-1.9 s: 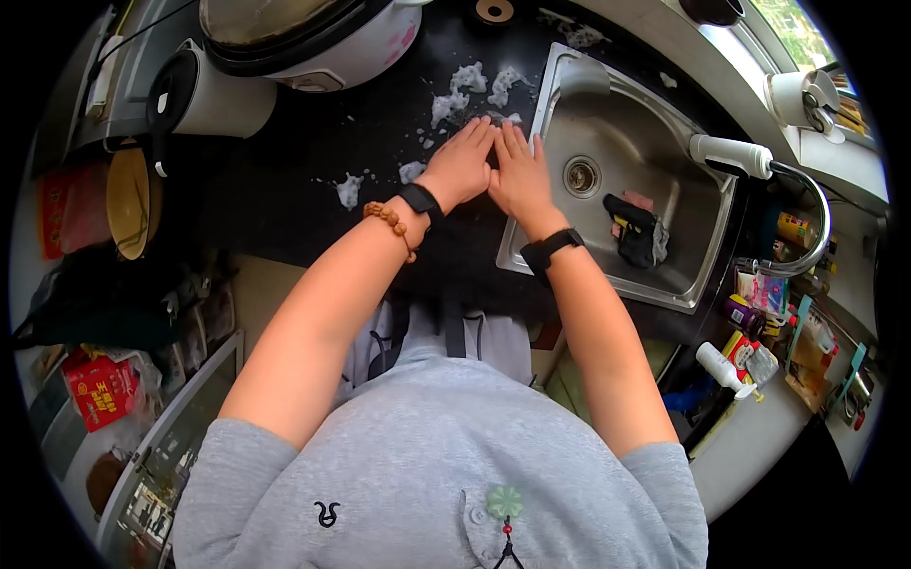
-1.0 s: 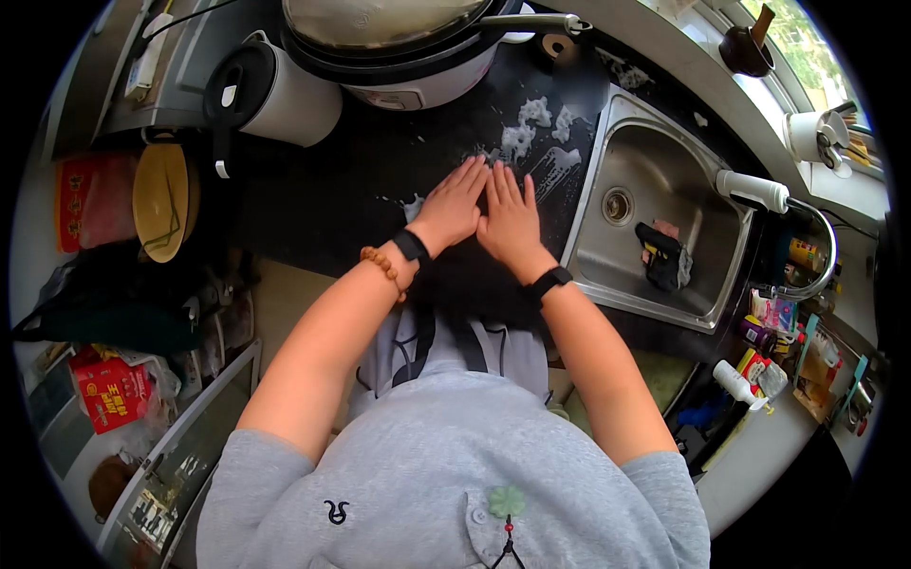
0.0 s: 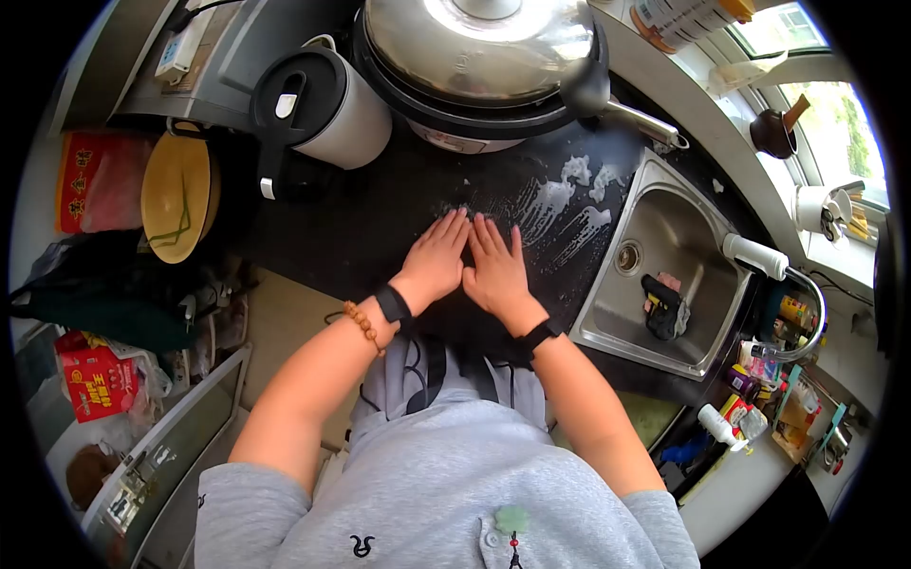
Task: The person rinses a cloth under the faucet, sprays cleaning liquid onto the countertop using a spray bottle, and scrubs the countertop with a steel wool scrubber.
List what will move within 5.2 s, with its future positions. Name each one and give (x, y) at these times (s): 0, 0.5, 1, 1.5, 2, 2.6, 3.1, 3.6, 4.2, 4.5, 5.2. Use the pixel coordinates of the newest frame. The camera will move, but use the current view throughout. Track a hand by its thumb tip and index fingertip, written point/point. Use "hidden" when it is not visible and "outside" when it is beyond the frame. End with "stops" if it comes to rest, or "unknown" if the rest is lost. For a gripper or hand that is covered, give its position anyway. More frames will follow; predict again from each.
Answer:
steel wool scrubber: (470, 219) (444, 251) (492, 248) (503, 223) (555, 196) (601, 170) (613, 181) (618, 185) (620, 158) (613, 175) (603, 203)
left hand: (455, 256)/(466, 218) (432, 288)/(444, 251) (475, 279)/(491, 241) (485, 253)/(502, 217) (538, 226)/(555, 193) (580, 197)/(598, 168) (594, 207)/(611, 179) (598, 211)/(618, 182) (603, 191)/(617, 159) (602, 202)/(611, 169) (589, 222)/(595, 184)
right hand: (469, 267)/(473, 223) (458, 304)/(454, 260) (492, 296)/(497, 250) (497, 269)/(507, 226) (544, 234)/(558, 201) (586, 207)/(600, 176) (597, 217)/(612, 187) (601, 221)/(617, 190) (604, 197)/(617, 166) (603, 209)/(612, 174) (638, 123)/(638, 121)

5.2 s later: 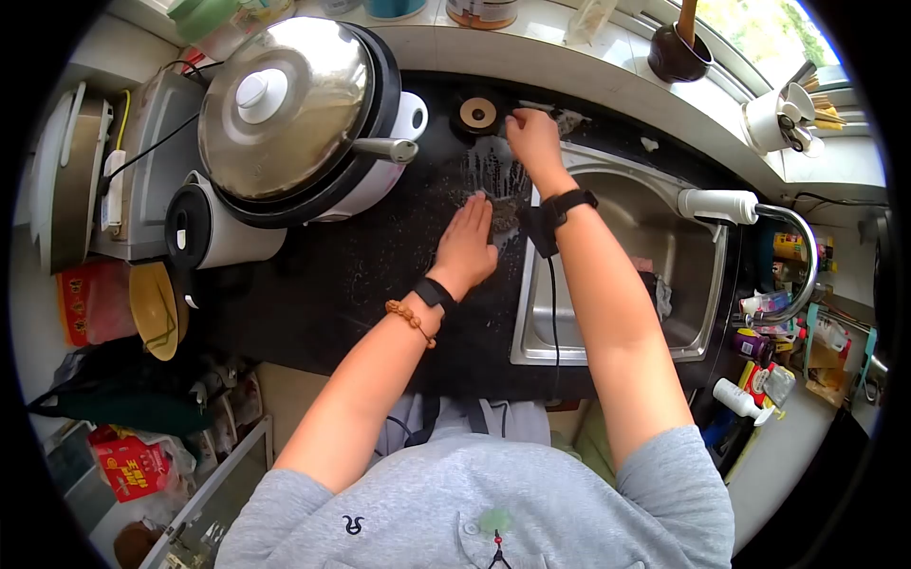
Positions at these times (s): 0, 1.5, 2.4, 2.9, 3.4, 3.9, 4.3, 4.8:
steel wool scrubber: (498, 216) (467, 241) (470, 108) (514, 131) (550, 120) (546, 116) (615, 139) (591, 137)
left hand: (487, 242)/(484, 200) (457, 275)/(461, 236) (465, 141)/(463, 111) (499, 155)/(505, 127) (537, 147)/(542, 124) (540, 143)/(541, 119) (604, 157)/(606, 135) (584, 158)/(583, 135)
right hand: (505, 117)/(510, 115) (482, 280)/(471, 248) (474, 146)/(473, 117) (508, 163)/(514, 136) (552, 145)/(557, 121) (549, 145)/(556, 120) (606, 160)/(618, 141) (589, 161)/(598, 139)

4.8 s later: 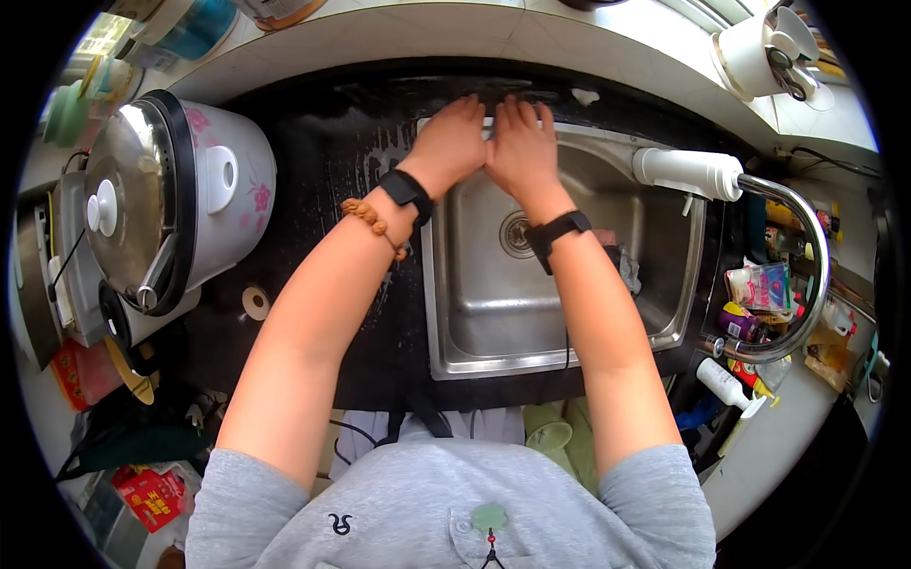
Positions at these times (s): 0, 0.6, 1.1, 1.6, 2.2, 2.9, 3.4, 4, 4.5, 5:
steel wool scrubber: (490, 104) (419, 111) (424, 115) (421, 157) (421, 146) (456, 138) (434, 139) (432, 181) (432, 191) (429, 193)
left hand: (482, 134)/(480, 104) (408, 136)/(413, 112) (402, 137)/(412, 125) (406, 176)/(415, 162) (410, 198)/(417, 163) (442, 189)/(452, 150) (417, 178)/(427, 146) (422, 232)/(430, 196) stops
right hand: (490, 137)/(502, 104) (425, 140)/(436, 112) (451, 133)/(434, 118) (443, 187)/(435, 161) (440, 178)/(431, 149) (477, 168)/(469, 141) (445, 168)/(439, 147) (442, 215)/(436, 202) stops

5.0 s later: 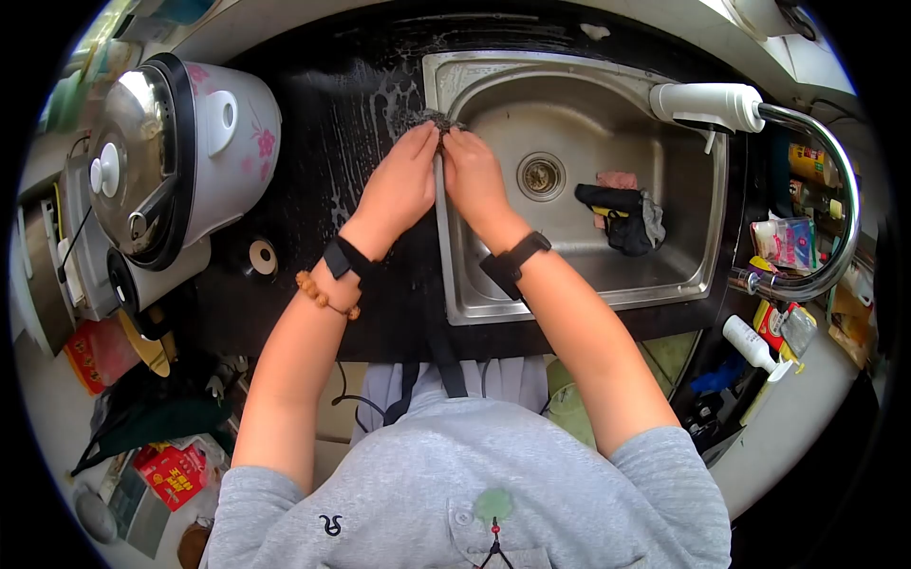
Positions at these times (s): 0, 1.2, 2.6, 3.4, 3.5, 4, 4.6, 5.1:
steel wool scrubber: (437, 124) (434, 239) (442, 290) (447, 291) (453, 312) (500, 309) (462, 305) (462, 319)
left hand: (430, 159)/(438, 125) (432, 282)/(447, 249) (451, 328)/(451, 299) (466, 328)/(455, 300) (463, 344)/(457, 317) (492, 347)/(498, 319) (460, 348)/(466, 318) (468, 362)/(463, 328)
right hand: (452, 148)/(446, 131) (461, 254)/(460, 256) (462, 301)/(456, 292) (464, 314)/(456, 292) (470, 332)/(463, 310) (509, 330)/(504, 311) (478, 338)/(470, 313) (485, 352)/(475, 324)

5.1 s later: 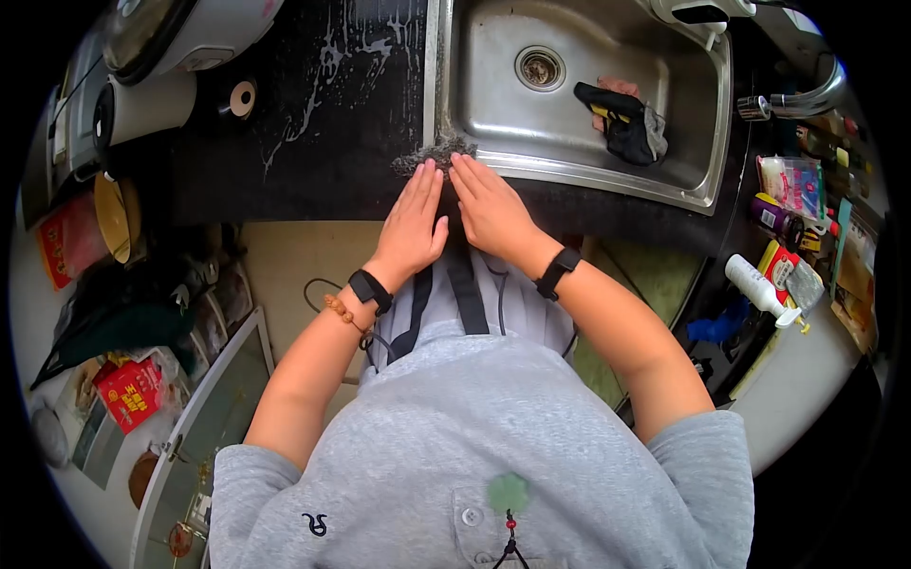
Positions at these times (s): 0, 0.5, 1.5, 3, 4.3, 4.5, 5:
steel wool scrubber: (438, 156) (490, 151) (690, 193) (733, 70) (720, 30) stops
left hand: (440, 214)/(438, 166) (478, 201)/(485, 156) (675, 219)/(688, 198) (732, 96)/(734, 73) (711, 66)/(720, 42) stops
right hand: (461, 202)/(452, 165) (500, 179)/(495, 164) (690, 212)/(694, 199) (735, 77)/(733, 71) (714, 46)/(714, 27) (721, 59)/(724, 41) (720, 58)/(725, 38)

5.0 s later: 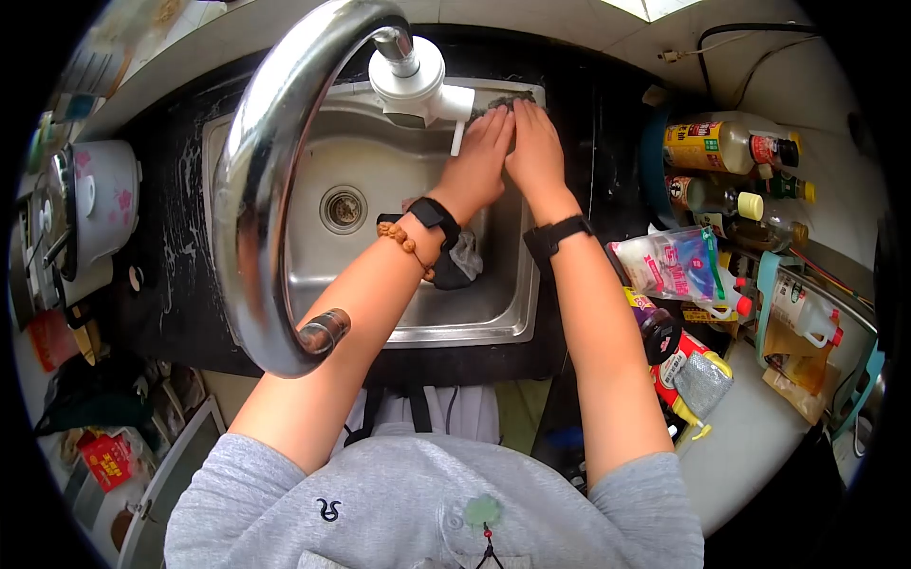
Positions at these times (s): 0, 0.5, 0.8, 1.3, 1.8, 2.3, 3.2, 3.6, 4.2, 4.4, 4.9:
steel wool scrubber: (510, 105) (479, 83) (505, 94) (506, 97) (506, 102) (534, 112) (524, 108) (517, 98) stops
left hand: (503, 160)/(511, 113) (470, 153)/(480, 105) (496, 153)/(505, 104) (497, 152)/(514, 111) (496, 149)/(508, 106) (526, 139)/(535, 112) (517, 138)/(524, 100) (495, 145)/(512, 107) (503, 143)/(508, 107) (501, 146)/(505, 107) (498, 150)/(506, 113)
right hand: (514, 139)/(517, 105) (486, 125)/(483, 84) (506, 125)/(513, 91) (514, 126)/(526, 91) (516, 158)/(522, 112) (548, 165)/(553, 127) (529, 162)/(537, 124) (530, 145)/(529, 111) (520, 138)/(531, 104) (513, 130)/(527, 98) (517, 124)/(525, 114)

